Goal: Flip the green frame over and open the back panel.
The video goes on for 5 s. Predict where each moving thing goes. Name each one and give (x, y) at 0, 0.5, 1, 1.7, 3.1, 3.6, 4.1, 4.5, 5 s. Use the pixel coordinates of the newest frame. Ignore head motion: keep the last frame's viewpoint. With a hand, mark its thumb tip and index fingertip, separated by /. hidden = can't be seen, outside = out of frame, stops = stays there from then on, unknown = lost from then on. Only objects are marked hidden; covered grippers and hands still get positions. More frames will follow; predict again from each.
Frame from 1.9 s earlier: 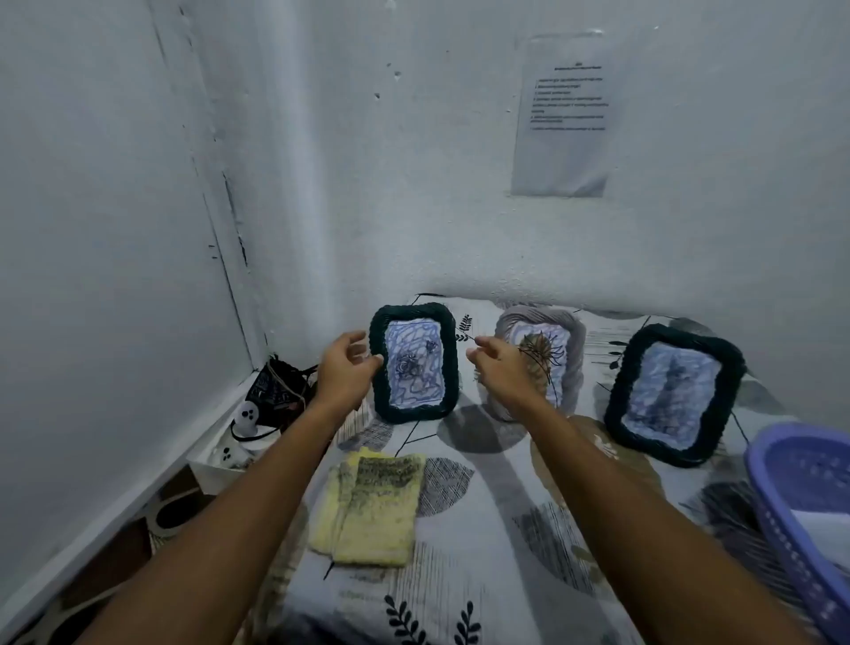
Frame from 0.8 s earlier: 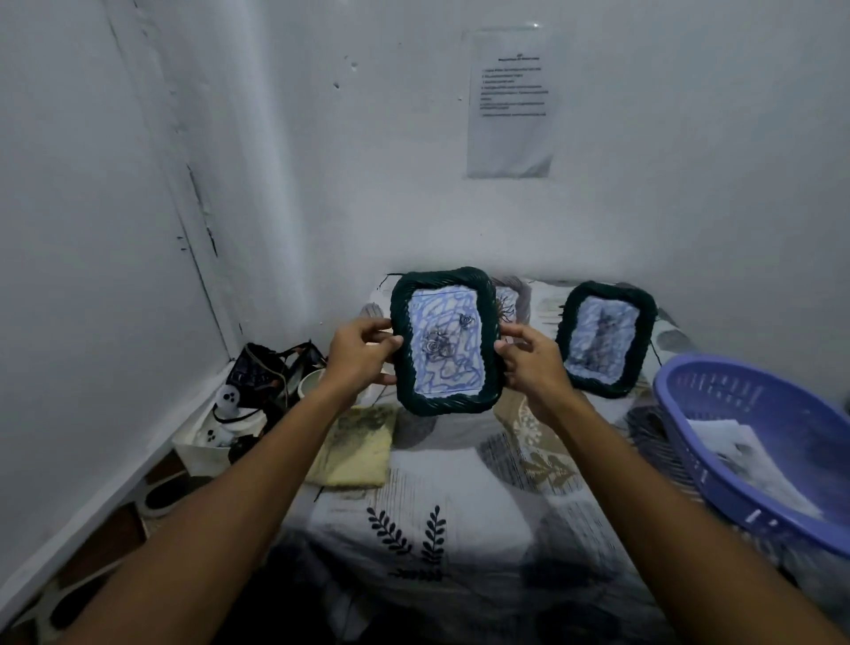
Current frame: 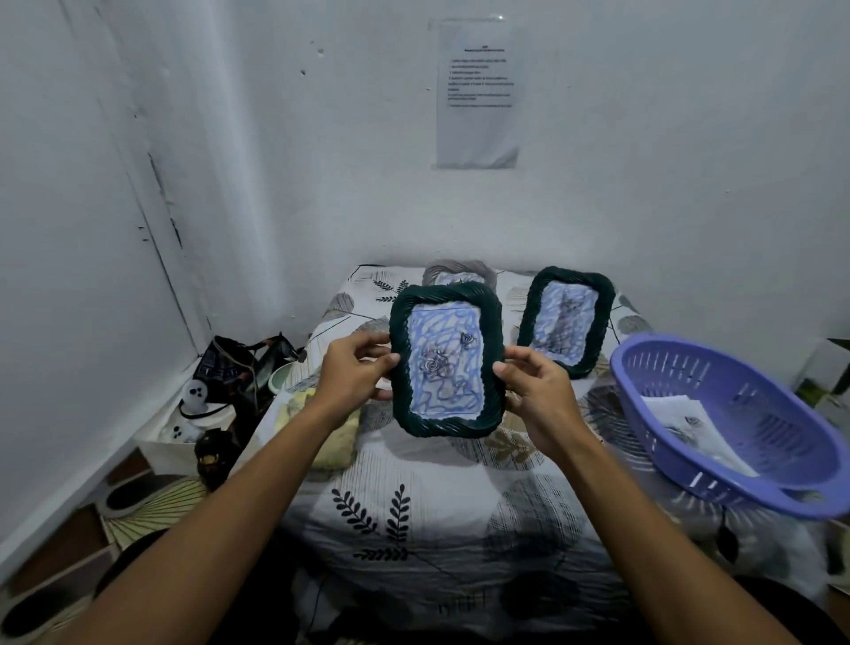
green woven-edge picture frame: (446, 359) (456, 315) (463, 365) (458, 413) (459, 440) (459, 441) (459, 439) stops
brown cardboard back panel with stand: hidden hidden (463, 362) (459, 411) (459, 436) (459, 437) (459, 435) stops
left hand: (394, 356)/(388, 339) (466, 316)/(451, 323) (432, 342)/(431, 341) (411, 391)/(412, 381) (433, 391)/(433, 386) (432, 382)/(424, 379) (430, 385)/(423, 381) (425, 386)/(419, 379) (427, 395)/(416, 379)
right hand: (493, 366)/(495, 356) (471, 349)/(474, 329) (466, 326)/(469, 314) (501, 410)/(498, 407) (484, 388)/(480, 379) (479, 384)/(486, 387) (481, 385)/(486, 386) (487, 388)/(490, 384) (490, 403)/(497, 389)

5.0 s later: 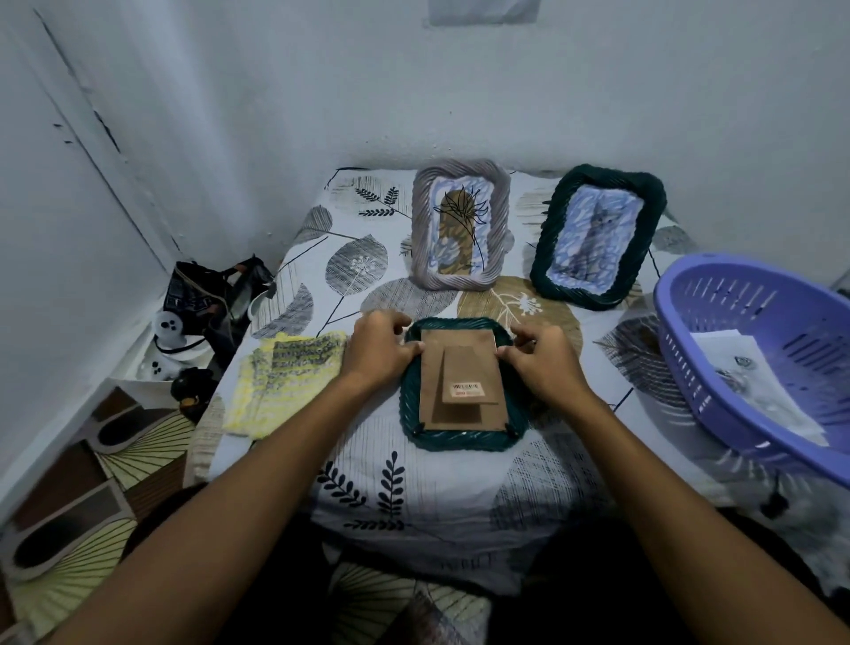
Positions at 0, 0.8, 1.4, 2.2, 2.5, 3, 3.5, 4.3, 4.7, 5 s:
left hand: (422, 339)/(408, 319) (430, 409)/(397, 381) (426, 422)/(400, 396) (421, 420)/(399, 394) (419, 419)/(399, 394) (412, 419)/(398, 392) (417, 418)/(397, 393) (411, 416)/(395, 392) (402, 400)/(397, 380) (395, 403)/(395, 385)
right hand: (499, 347)/(507, 328) (499, 411)/(516, 389) (502, 413)/(514, 383) (501, 419)/(510, 392) (506, 420)/(504, 399) (519, 422)/(513, 387) (512, 417)/(511, 382) (511, 408)/(516, 384) (464, 368)/(505, 337) (469, 388)/(515, 343)

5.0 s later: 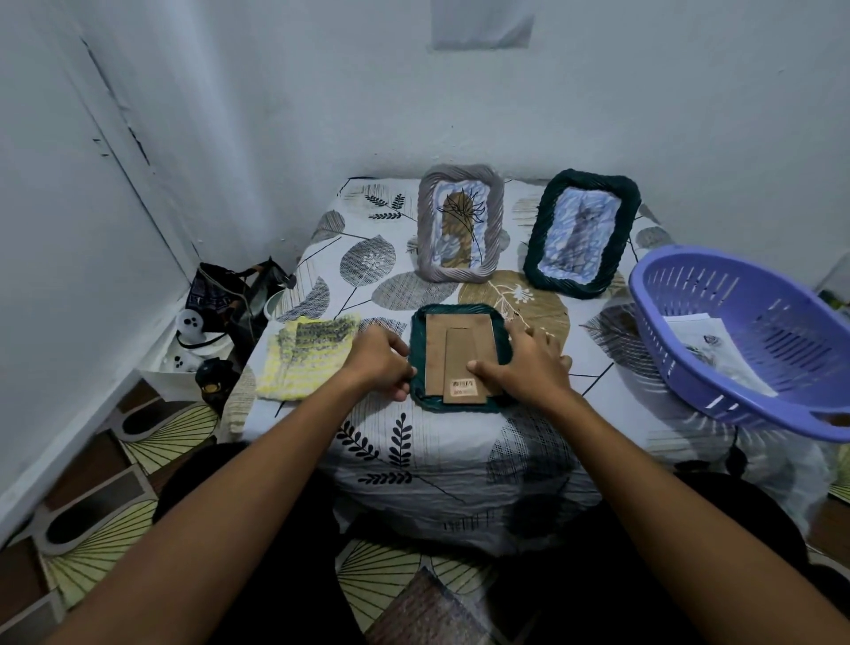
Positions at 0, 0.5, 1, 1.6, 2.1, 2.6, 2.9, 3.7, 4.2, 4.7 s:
green woven-edge picture frame: (460, 358) (462, 356) (454, 362) (456, 359) (456, 359) (456, 359) (456, 359) (454, 363) (432, 363) (409, 364)
brown cardboard back panel with stand: (460, 355) (462, 355) (454, 360) (453, 354) (453, 354) (453, 354) (453, 354) (453, 360) (431, 360) (407, 361)
yellow folded cloth: (308, 358) (308, 358) (308, 358) (314, 360) (317, 344) (322, 304) stops
left hand: (404, 374)/(404, 359) (416, 346)/(413, 334) (400, 359)/(403, 349) (294, 354)/(268, 343) (301, 345)/(276, 330) (312, 308)/(288, 298) (316, 299)/(294, 285) (406, 351)/(402, 337) (374, 354)/(383, 341) (352, 357)/(356, 341)
right hand: (468, 361)/(509, 324) (511, 341)/(508, 337) (505, 353)/(506, 355) (358, 360)/(364, 364) (343, 352)/(355, 350) (348, 311)/(354, 303) (356, 303)/(362, 302) (510, 349)/(506, 340) (484, 355)/(479, 346) (461, 356)/(458, 351)

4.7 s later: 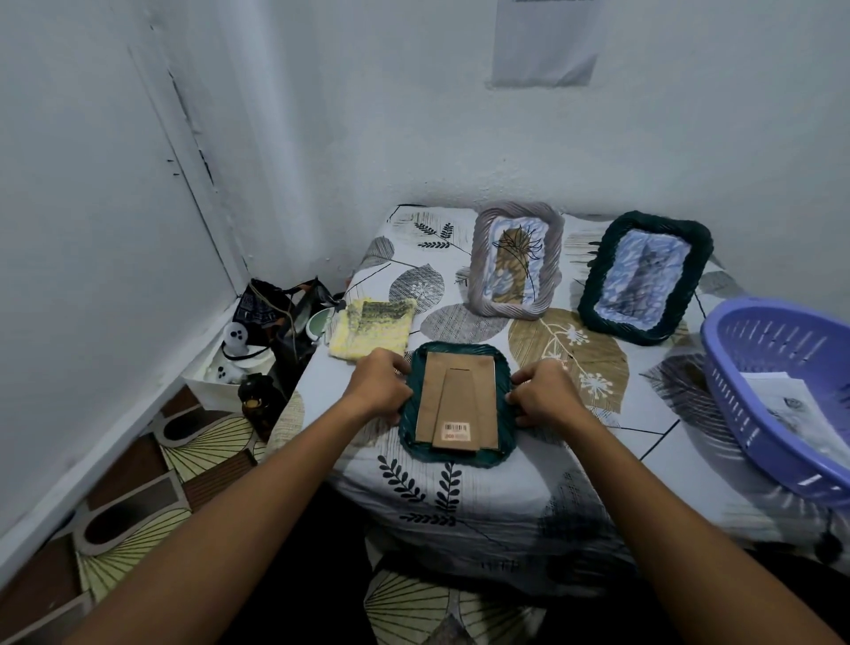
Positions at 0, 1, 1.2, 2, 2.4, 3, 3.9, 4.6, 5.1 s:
brown cardboard back panel with stand: (457, 400) (457, 400) (457, 400) (459, 394) (463, 386) (505, 373) (568, 410) stops
left hand: (400, 390)/(404, 374) (423, 381)/(424, 377) (421, 379)/(424, 379) (429, 384)/(424, 374) (434, 381)/(430, 368) (470, 369)/(466, 356) (543, 453)/(535, 389) (530, 432)/(523, 370) (455, 435)/(449, 382)
right hand: (513, 398)/(511, 393) (475, 393)/(476, 387) (462, 395)/(472, 379) (477, 366)/(484, 366) (478, 362)/(483, 364) (513, 380)/(525, 341) (566, 404)/(589, 392) (555, 377)/(566, 361) (507, 397)/(500, 395)

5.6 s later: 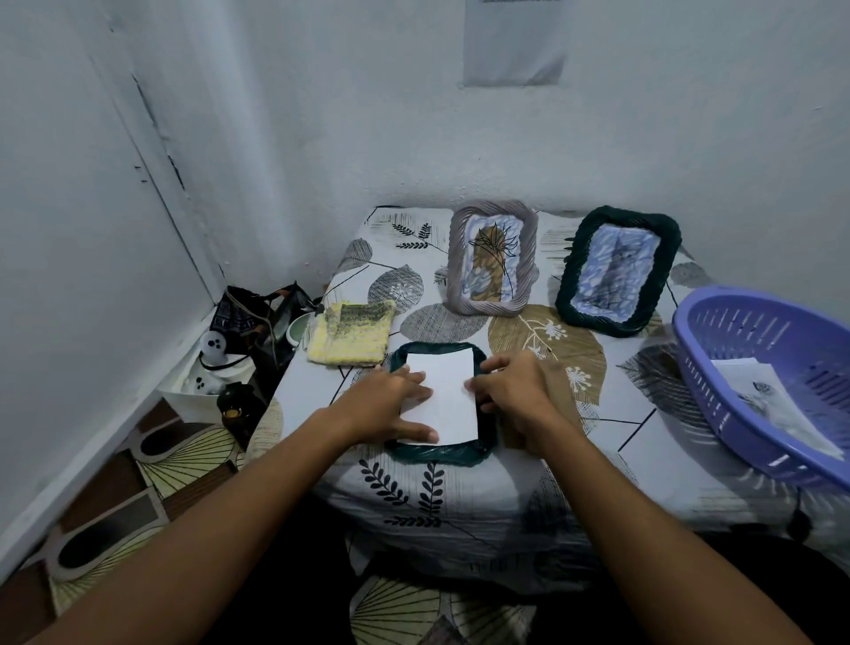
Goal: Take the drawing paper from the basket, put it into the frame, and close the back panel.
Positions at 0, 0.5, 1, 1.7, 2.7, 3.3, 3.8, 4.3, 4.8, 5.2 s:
white paper with small sketch: (441, 398) (442, 395) (440, 398) (451, 371) (662, 387) (702, 409) (697, 419) (688, 423) stops
purple plastic basket: (773, 386) (773, 386) (773, 386) (773, 386) (842, 392) (840, 389) (820, 392) (814, 395) (804, 396) (799, 395)
left hand: (437, 434)/(433, 383) (438, 435)/(434, 382) (438, 436)/(432, 385) (438, 371)/(425, 328) (625, 393)/(621, 370) (679, 415)/(672, 389) (682, 410)/(671, 400) (726, 353)/(690, 352) (722, 378)/(686, 360) (726, 369)/(682, 354)
right hand: (466, 388)/(479, 375) (467, 389)/(475, 391) (470, 386)/(475, 393) (475, 376)/(483, 379) (692, 371)/(704, 369) (697, 363)/(709, 354) (675, 374)/(694, 361) (773, 395)/(812, 392) (786, 425)/(818, 404) (803, 385)/(828, 386)

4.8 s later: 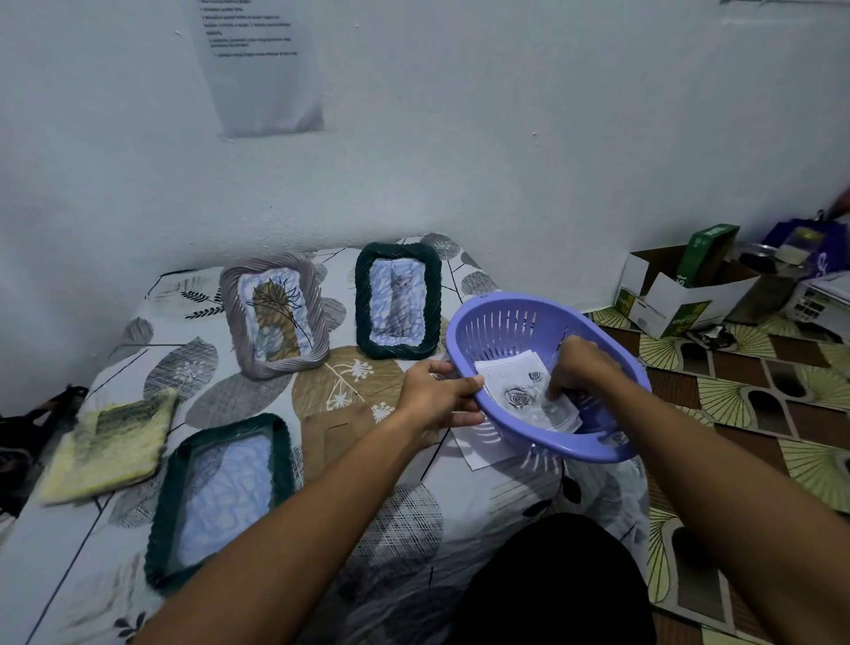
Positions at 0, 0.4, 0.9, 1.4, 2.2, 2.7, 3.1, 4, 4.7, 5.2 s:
white paper with rose drawing: (523, 391) (524, 378) (474, 351) (328, 351) (210, 478) (213, 492) (210, 497) stops
left hand: (481, 384)/(458, 373) (481, 375)/(453, 368) (436, 280)/(451, 296) (295, 334)/(305, 325) (185, 498)/(178, 487) (195, 502)/(177, 494) (190, 509)/(167, 505) (196, 533)/(195, 472) (197, 525)/(190, 464) (191, 555)/(207, 466)
right hand: (547, 402)/(565, 377) (547, 366)/(559, 364) (445, 324)/(448, 329) (352, 330)/(369, 294) (265, 463)/(268, 468) (268, 473)/(271, 480) (267, 476)/(271, 482) (245, 497)/(251, 452) (244, 486)/(247, 439) (249, 530)/(243, 447)

